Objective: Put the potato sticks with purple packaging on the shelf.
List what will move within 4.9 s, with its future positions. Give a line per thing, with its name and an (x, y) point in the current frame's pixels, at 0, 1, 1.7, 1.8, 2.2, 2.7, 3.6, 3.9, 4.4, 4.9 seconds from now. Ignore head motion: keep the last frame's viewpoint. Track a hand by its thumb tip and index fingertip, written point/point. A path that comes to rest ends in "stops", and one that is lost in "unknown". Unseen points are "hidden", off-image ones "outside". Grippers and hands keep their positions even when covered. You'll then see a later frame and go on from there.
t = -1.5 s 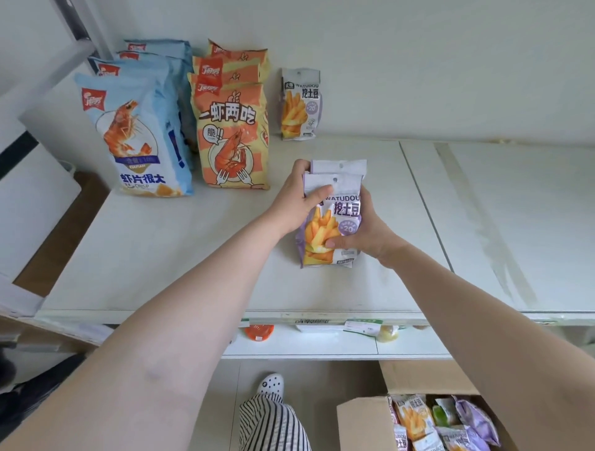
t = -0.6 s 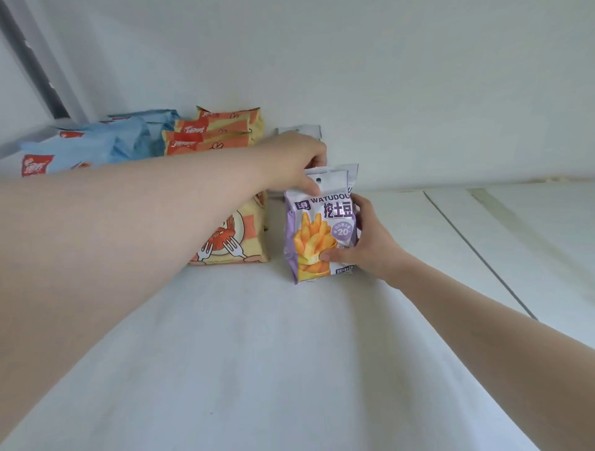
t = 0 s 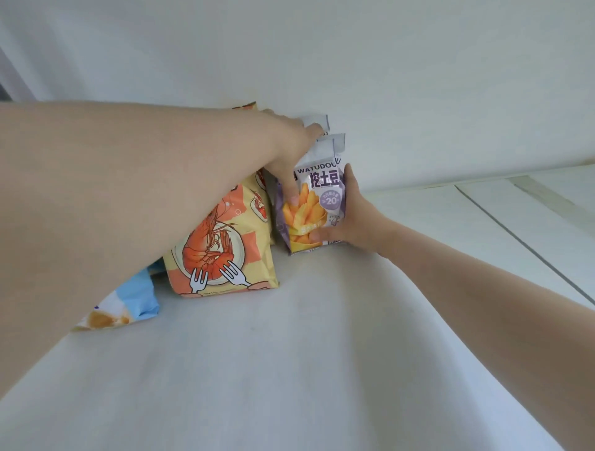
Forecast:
pair of purple potato stick bags: (312, 197) (303, 193) (305, 193) (304, 193) (310, 211) stops
left hand: (296, 210)/(313, 136) (314, 149)/(310, 141) (321, 149)/(317, 125) (322, 150)/(320, 120) (403, 208)/(424, 162) unknown
right hand: (315, 236)/(352, 169) (303, 235)/(333, 180) (303, 224)/(347, 170) (307, 222)/(350, 170) (419, 290)/(440, 231) unknown

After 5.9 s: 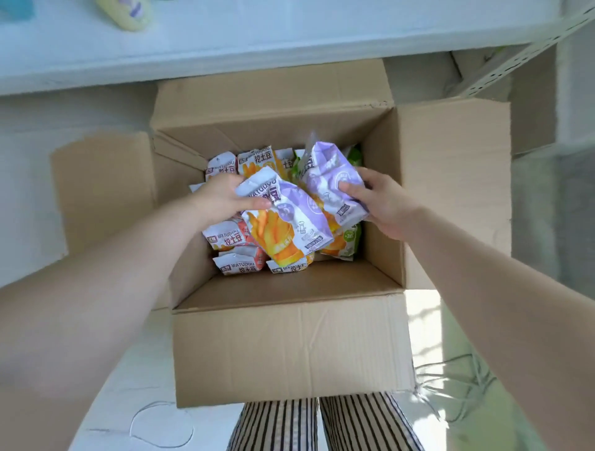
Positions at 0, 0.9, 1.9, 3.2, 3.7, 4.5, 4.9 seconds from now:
purple potato stick bag: (332, 184) (426, 325) hidden hidden hidden hidden hidden

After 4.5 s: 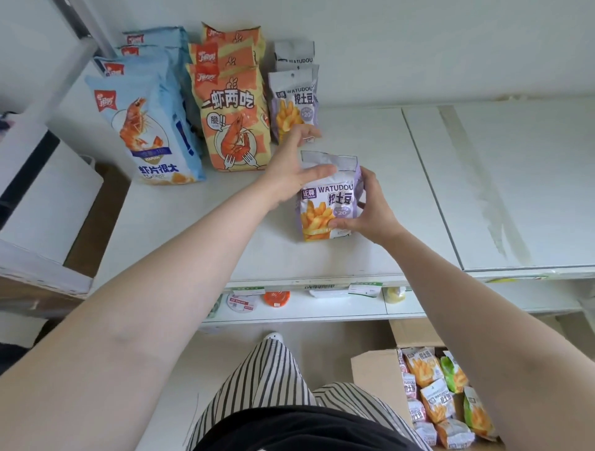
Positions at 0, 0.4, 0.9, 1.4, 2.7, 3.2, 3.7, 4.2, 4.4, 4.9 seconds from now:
purple potato stick bag: (327, 206) (330, 201) (332, 191) (302, 149) (298, 145) (297, 146) (297, 146) stops
purple potato stick bag: (337, 165) (328, 161) (322, 149) (299, 104) (300, 101) (299, 101) (299, 101) (285, 105) (285, 105) hidden
left hand: (336, 170)/(324, 141) (337, 207)/(321, 181) (316, 199)/(305, 170) (299, 140)/(290, 68) (293, 130)/(301, 79) (291, 130)/(299, 86) (294, 127)/(297, 84) (313, 237)/(324, 204) (345, 323)/(362, 286) outside
right hand: (326, 225)/(351, 173) (324, 233)/(338, 186) (329, 221)/(335, 173) (302, 172)/(310, 128) (293, 164)/(313, 128) (289, 162)/(318, 128) (293, 160)/(326, 128) (362, 245)/(375, 211) (399, 343)/(407, 299) outside

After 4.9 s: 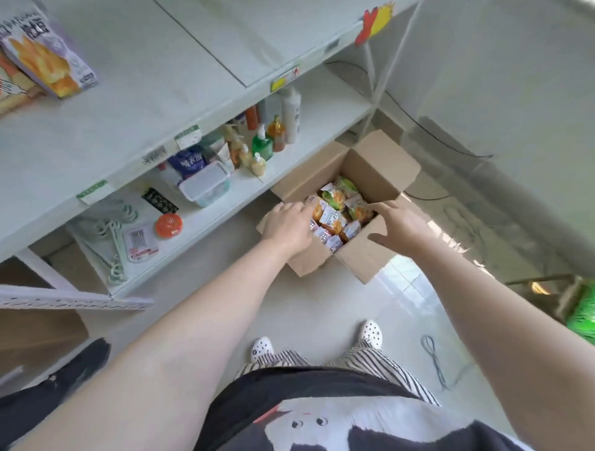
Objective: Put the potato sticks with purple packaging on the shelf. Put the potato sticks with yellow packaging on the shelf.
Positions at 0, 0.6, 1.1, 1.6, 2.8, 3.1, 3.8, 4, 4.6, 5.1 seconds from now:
yellow potato stick bag: (333, 220) (333, 220) (333, 220) (333, 220) (332, 216) (324, 196) (348, 148) (359, 137) (417, 98) (326, 113)
yellow potato stick bag: (351, 231) (351, 231) (351, 231) (351, 231) (353, 222) (359, 198) (389, 130) (408, 115) (481, 71) (385, 88)
left hand: (310, 229)/(314, 198) (387, 232)/(379, 208) (370, 192)/(358, 175) (354, 202)/(338, 194) (337, 217)/(322, 215) (333, 194)/(316, 196) (349, 127)/(335, 131) (365, 103)/(343, 114) (469, 46)/(382, 68) (361, 75)/(314, 89)
right hand: (368, 236)/(369, 205) (451, 213)/(444, 187) (414, 170)/(402, 151) (373, 191)/(362, 182) (356, 218)/(352, 216) (364, 193)/(361, 194) (389, 109)/(387, 125) (409, 86)/(401, 104) (484, 53)/(461, 64) (379, 81)/(371, 84)

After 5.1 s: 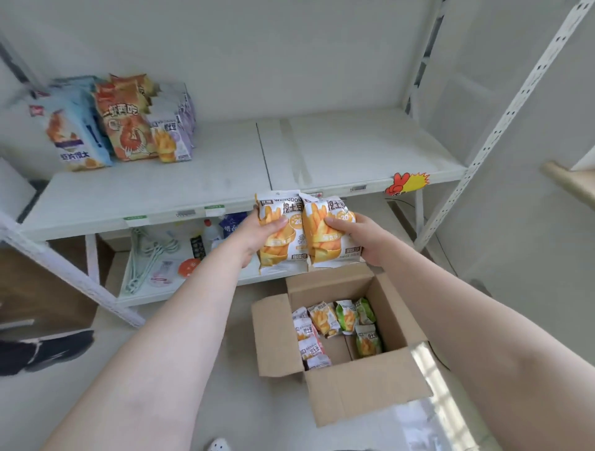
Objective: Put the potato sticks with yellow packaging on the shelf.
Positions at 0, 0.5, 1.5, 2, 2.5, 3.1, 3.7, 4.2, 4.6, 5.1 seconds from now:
yellow potato stick bag: (282, 231) (145, 222) (149, 146) (185, 127) (195, 128) (196, 127) (188, 120) (201, 122) (215, 110) (209, 92)
yellow potato stick bag: (331, 230) (181, 220) (173, 138) (210, 132) (195, 142) (198, 151) (190, 146) (200, 146) (214, 134) (211, 117)
left hand: (295, 213)/(281, 211) (160, 216)/(157, 206) (166, 152)/(162, 147) (198, 130)/(188, 125) (198, 137)/(203, 130) (203, 130)/(201, 121) (201, 150)/(198, 137) (204, 159)/(214, 125) (213, 138)/(219, 107) (206, 117)/(212, 82)
right hand: (324, 223)/(326, 223) (198, 218)/(208, 220) (192, 149)/(202, 150) (230, 150)/(244, 146) (209, 162)/(222, 148) (209, 170)/(222, 146) (199, 169)/(224, 141) (209, 170)/(225, 142) (222, 154)/(233, 126) (212, 131)/(225, 107)

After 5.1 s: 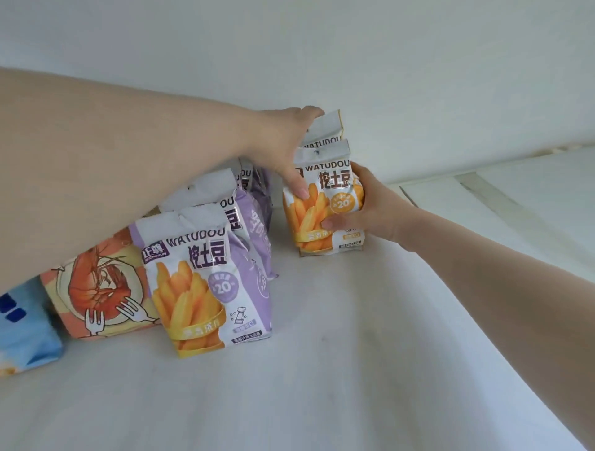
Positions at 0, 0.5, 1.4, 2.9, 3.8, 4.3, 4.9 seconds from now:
yellow potato stick bag: (321, 130) (293, 121) (291, 130) hidden hidden hidden hidden
yellow potato stick bag: (324, 199) (299, 183) (294, 183) hidden hidden hidden hidden
left hand: (309, 198)/(319, 110) (285, 175)/(286, 122) (286, 171)/(291, 132) unknown
right hand: (322, 230)/(343, 166) (289, 198)/(313, 159) (291, 200)/(315, 167) unknown

